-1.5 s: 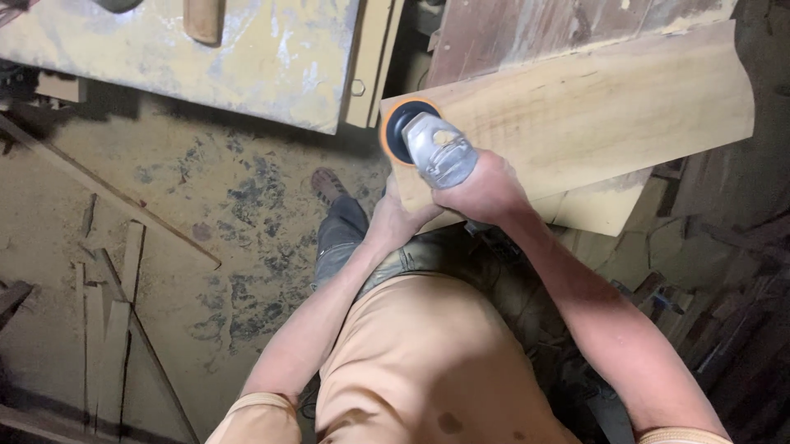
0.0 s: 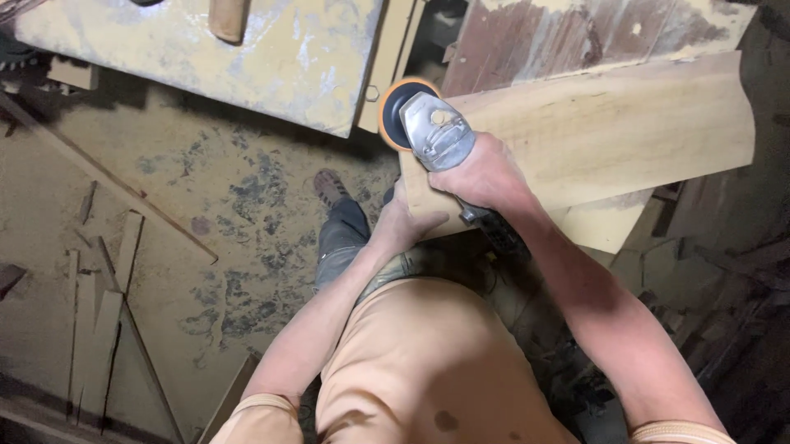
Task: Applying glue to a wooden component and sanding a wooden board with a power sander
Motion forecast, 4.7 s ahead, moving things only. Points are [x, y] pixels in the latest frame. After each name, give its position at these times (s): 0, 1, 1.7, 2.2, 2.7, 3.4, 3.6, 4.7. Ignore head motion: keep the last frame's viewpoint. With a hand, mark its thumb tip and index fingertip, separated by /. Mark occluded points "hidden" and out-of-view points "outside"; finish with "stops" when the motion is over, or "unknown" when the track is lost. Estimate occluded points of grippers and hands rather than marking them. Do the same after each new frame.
power sander with orange-rimmed disc: [441, 138] [698, 104] [648, 130] [549, 150] [447, 180] [519, 168] [573, 156] [680, 151]
left hand: [455, 201]/[426, 168] [442, 215]/[420, 181] [445, 216]/[423, 178] [452, 218]/[420, 180] [475, 219]/[440, 180] [447, 230]/[418, 183] [448, 228]/[421, 185] [396, 109]/[395, 96]
right hand: [423, 182]/[449, 159] [662, 125]/[667, 122] [620, 160]/[632, 153] [516, 186]/[540, 172] [434, 224]/[460, 196] [499, 206]/[520, 192] [543, 188]/[567, 176] [654, 169]/[665, 152]

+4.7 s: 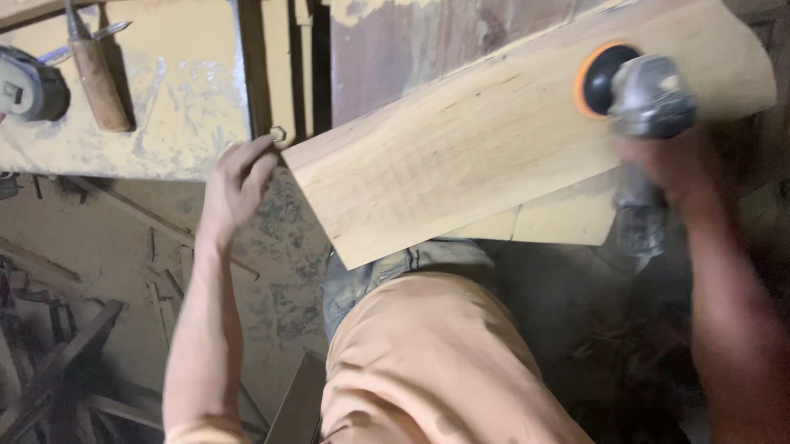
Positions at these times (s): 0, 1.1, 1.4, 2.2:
power sander with orange-rimmed disc: [646, 117] [377, 233] [429, 197] [698, 93]
left hand: [271, 158]/[278, 141] [287, 149]/[299, 157] [280, 158]/[287, 171] [280, 157]/[293, 146]
right hand: [615, 145]/[630, 120] [362, 264]/[387, 254] [406, 232]/[433, 219] [644, 121]/[658, 103]

